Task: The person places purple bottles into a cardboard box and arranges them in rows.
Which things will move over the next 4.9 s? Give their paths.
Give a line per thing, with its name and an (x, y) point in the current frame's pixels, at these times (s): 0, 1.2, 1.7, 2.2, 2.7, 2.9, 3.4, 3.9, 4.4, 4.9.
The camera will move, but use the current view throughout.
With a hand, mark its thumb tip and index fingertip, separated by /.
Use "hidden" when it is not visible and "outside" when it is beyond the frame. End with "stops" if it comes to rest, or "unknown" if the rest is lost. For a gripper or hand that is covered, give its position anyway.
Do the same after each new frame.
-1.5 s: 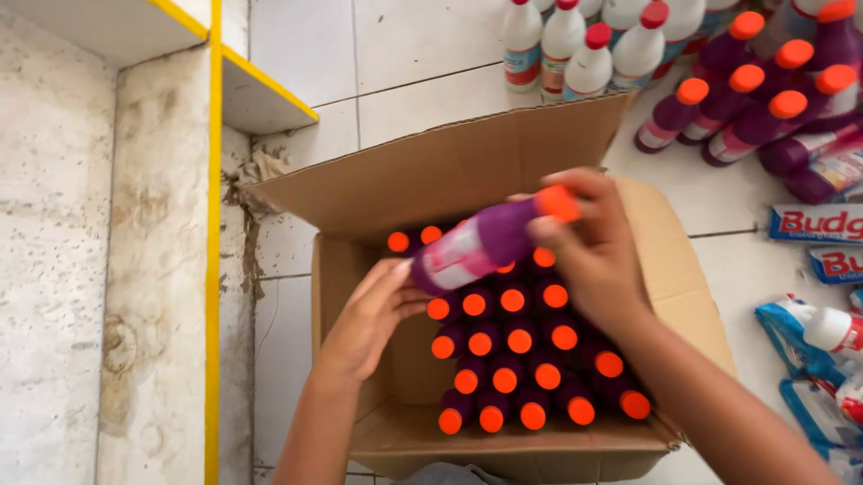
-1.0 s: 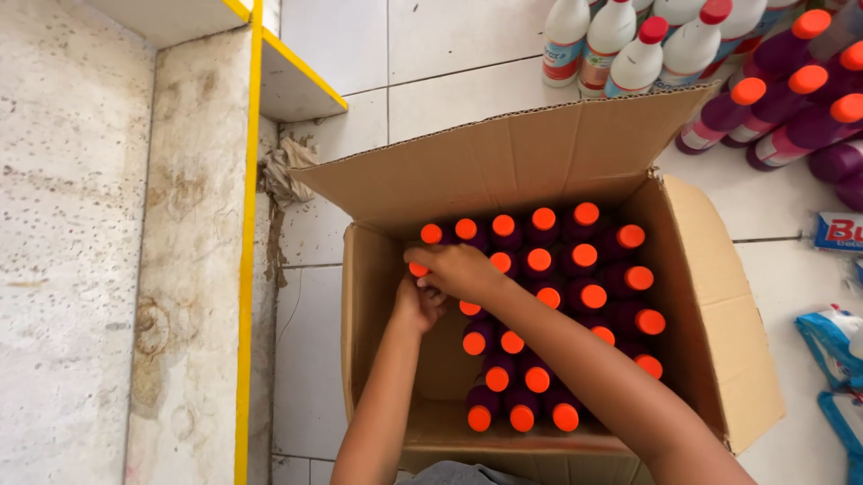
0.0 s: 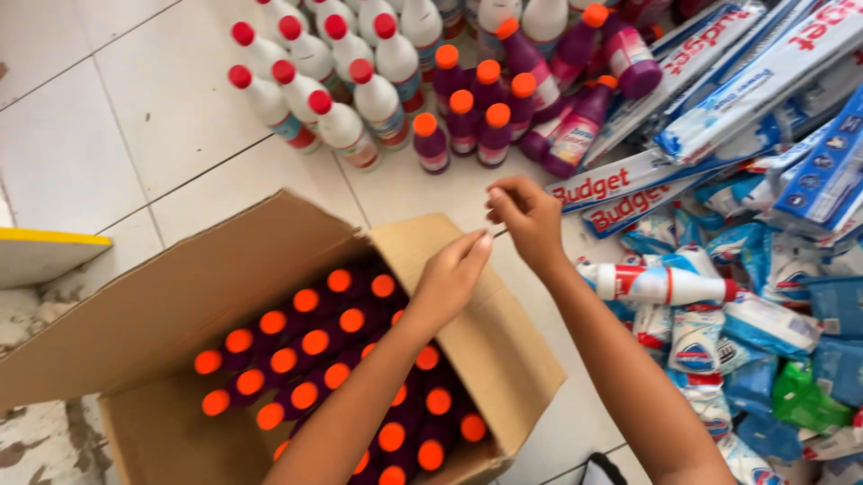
purple bottle with orange cap: (578, 129) (576, 166) (184, 433) (266, 432) (282, 424) (253, 426) stops
purple bottle with orange cap: (495, 137) (495, 137) (495, 137) (495, 137) (495, 137) (495, 137) (495, 137) (495, 144) (376, 231) (218, 471)
left hand: (483, 240)/(486, 236) (477, 197)/(518, 216) outside/(203, 434) (263, 418)/(293, 406) (286, 415)/(315, 393) (231, 446)/(264, 422) (446, 229)/(459, 227) (473, 205)/(482, 214) (271, 318)/(329, 316) (236, 468)/(259, 451)
right hand: (493, 196)/(489, 192) (621, 123)/(635, 100) (227, 407)/(195, 349) (232, 472)/(205, 454) (256, 471)/(232, 444) (239, 463)/(226, 448) (457, 137)/(463, 105) (490, 118)/(510, 104) (334, 212)/(337, 172) outside

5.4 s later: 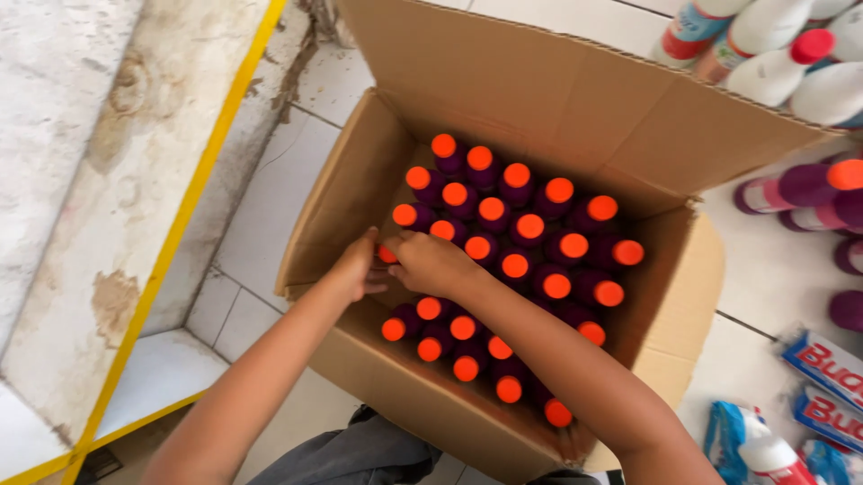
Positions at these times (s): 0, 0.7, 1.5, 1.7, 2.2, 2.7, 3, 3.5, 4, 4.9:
purple bottle with orange cap: (793, 189) (836, 191) outside (801, 294) (546, 267) (373, 293) (388, 296) (380, 297) (371, 298) (371, 298)
purple bottle with orange cap: outside outside outside outside outside outside outside outside outside (769, 308)
left hand: (376, 230)/(391, 246) (822, 237)/(803, 245) (764, 240)/(807, 297) (673, 253)/(716, 306) (445, 236)/(494, 269) (345, 272)/(370, 283) (375, 258)/(396, 281) (553, 293)/(533, 270) (820, 283)/(791, 290) (780, 320)/(757, 282)
right hand: (392, 272)/(391, 247) (835, 181)/outside outside outside (673, 298)/(638, 230) (369, 324)/(363, 282) (392, 304)/(390, 296) (682, 232)/(683, 224) outside (821, 303)/(824, 310)

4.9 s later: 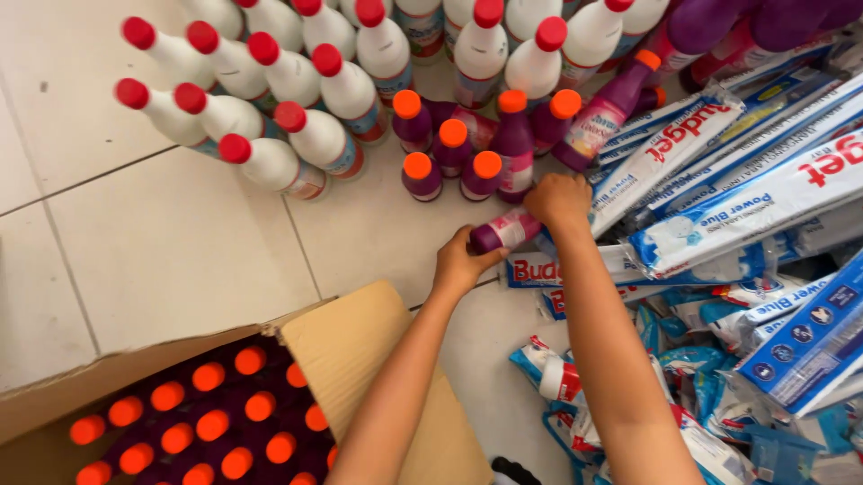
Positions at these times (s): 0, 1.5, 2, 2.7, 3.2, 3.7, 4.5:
purple bottle with orange cap: (508, 230) outside outside hidden hidden hidden outside
purple bottle with orange cap: (480, 176) (480, 176) (480, 176) (480, 176) (474, 209) (276, 445) outside
left hand: (507, 249)/(478, 226) outside outside (446, 285)/(444, 267) (461, 248)/(455, 244) (212, 454)/(271, 385) outside
right hand: (540, 190)/(551, 188) outside outside (486, 216)/(490, 181) (470, 199)/(494, 180) (321, 412)/(325, 361) outside

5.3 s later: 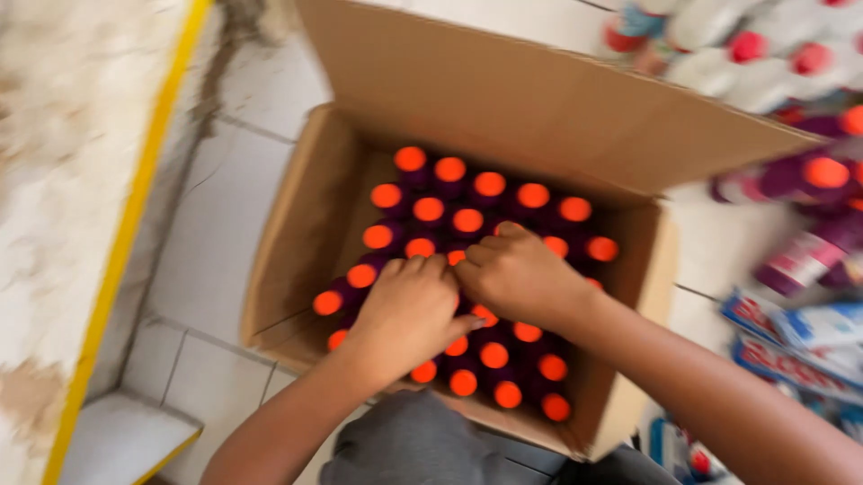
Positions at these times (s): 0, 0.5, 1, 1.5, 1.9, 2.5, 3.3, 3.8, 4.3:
purple bottle with orange cap: (862, 154) (862, 154) (817, 188) (794, 286) (338, 345) (300, 333) (285, 338) stops
purple bottle with orange cap: outside outside outside hidden hidden hidden (843, 195) outside outside
left hand: (477, 325)/(447, 287) (782, 231)/(746, 200) (747, 179)/(711, 198) (631, 248)/(638, 268) (274, 364)/(295, 359) (245, 362)/(247, 348) (768, 235)/(747, 242) (764, 216)/(733, 224) (702, 352)/(679, 241)
right hand: (474, 288)/(483, 279) (829, 211)/outside (812, 185)/(845, 187) outside (360, 343)/(368, 312) (295, 363)/(299, 352) (828, 190)/outside outside outside

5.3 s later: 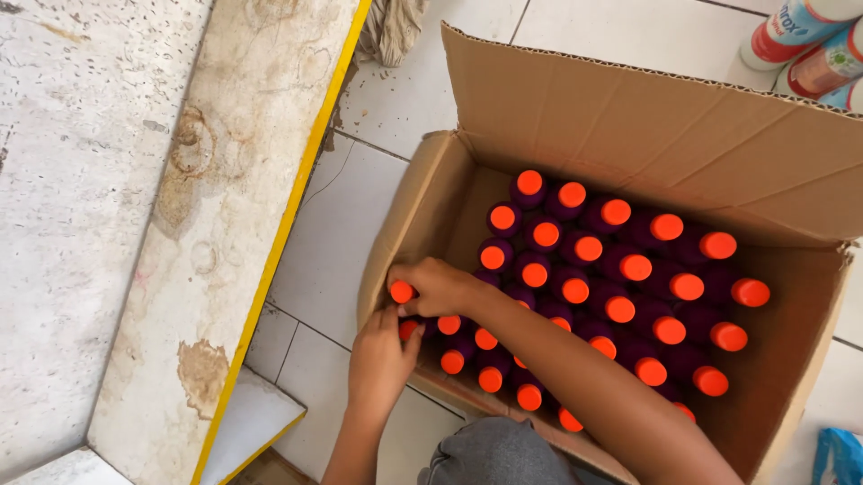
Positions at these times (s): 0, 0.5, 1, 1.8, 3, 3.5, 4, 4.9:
purple bottle with orange cap: (407, 292) (415, 307) (425, 300) (414, 286) (457, 300) stops
purple bottle with orange cap: outside outside outside outside outside outside (524, 216) (476, 170)
left hand: (420, 328)/(399, 307) (420, 330)/(403, 314) (423, 317)/(413, 307) (438, 283)/(435, 272) outside outside (544, 247)/(500, 189) (490, 187)/(480, 172)
right hand: (400, 313)/(394, 288) (417, 328)/(402, 308) (443, 347)/(462, 316) (492, 338)/(493, 315) outside outside (534, 131)/(581, 161) (487, 183)/(486, 164)

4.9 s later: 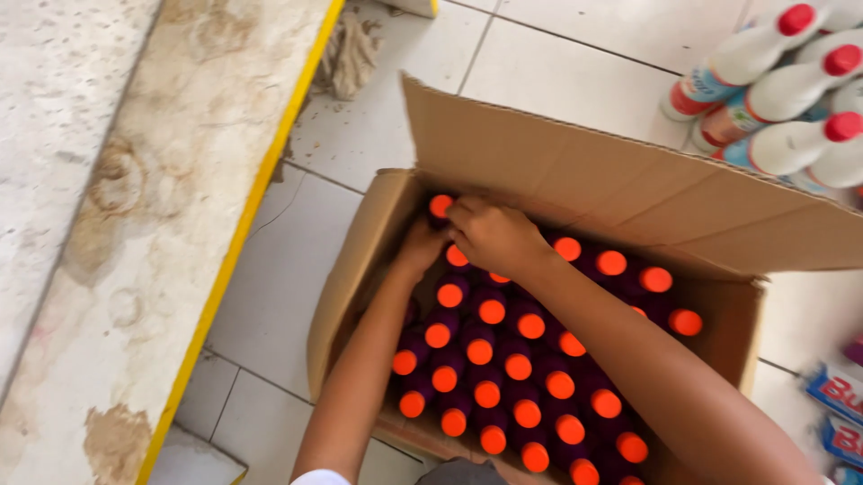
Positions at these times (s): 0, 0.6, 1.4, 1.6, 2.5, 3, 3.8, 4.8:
purple bottle with orange cap: outside outside (845, 313) (820, 325) (692, 298) (407, 248) (403, 246) (616, 297)
left hand: (454, 228)/(444, 212) outside (810, 345)/(810, 355) (816, 334)/(802, 349) (516, 262)/(556, 273) (369, 236)/(408, 247) (427, 236)/(438, 231) outside/(818, 303)
right hand: (455, 232)/(454, 213) (815, 301)/(831, 309) (841, 301)/outside (841, 306)/outside (746, 327)/(800, 261) (402, 260)/(400, 234) (481, 296)/(480, 283) outside

